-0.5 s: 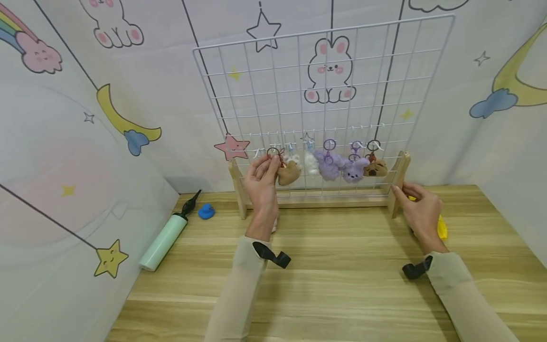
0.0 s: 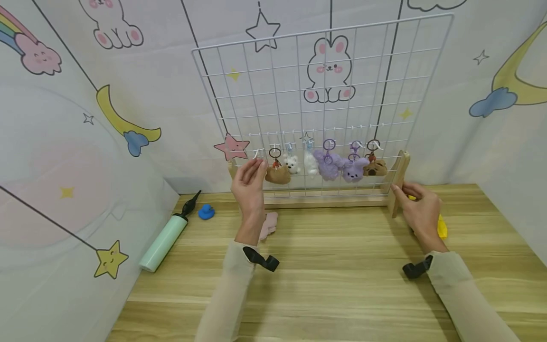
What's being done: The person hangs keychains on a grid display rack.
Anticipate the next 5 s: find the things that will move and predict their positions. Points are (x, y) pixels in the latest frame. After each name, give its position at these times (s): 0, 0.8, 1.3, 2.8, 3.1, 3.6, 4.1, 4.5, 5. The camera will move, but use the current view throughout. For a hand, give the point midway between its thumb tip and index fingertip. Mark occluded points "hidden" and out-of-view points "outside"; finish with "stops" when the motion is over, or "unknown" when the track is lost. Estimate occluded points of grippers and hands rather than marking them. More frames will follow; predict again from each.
pink plush keychain: (268, 224) (268, 224) (265, 225) (287, 239) (291, 238) (288, 234) (285, 229) (282, 230) (281, 229)
left hand: (256, 162) (262, 209) (255, 218) (272, 235) (279, 238) (276, 230) (272, 222) (270, 224) (264, 228)

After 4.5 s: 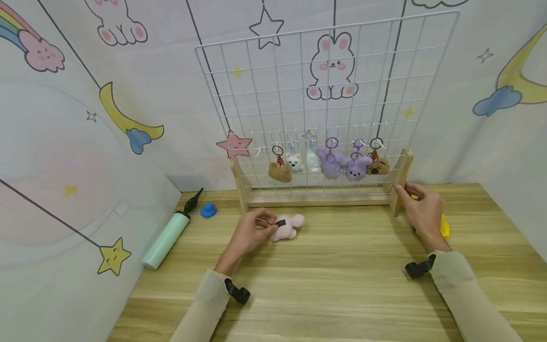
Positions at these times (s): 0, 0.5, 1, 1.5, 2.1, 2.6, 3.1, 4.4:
pink plush keychain: (285, 228) (283, 228) (283, 228) (283, 227) (280, 222) (267, 214) (263, 204) (265, 177)
left hand: (272, 222) (266, 226) (265, 232) (266, 228) (264, 211) (258, 201) (254, 189) (248, 158)

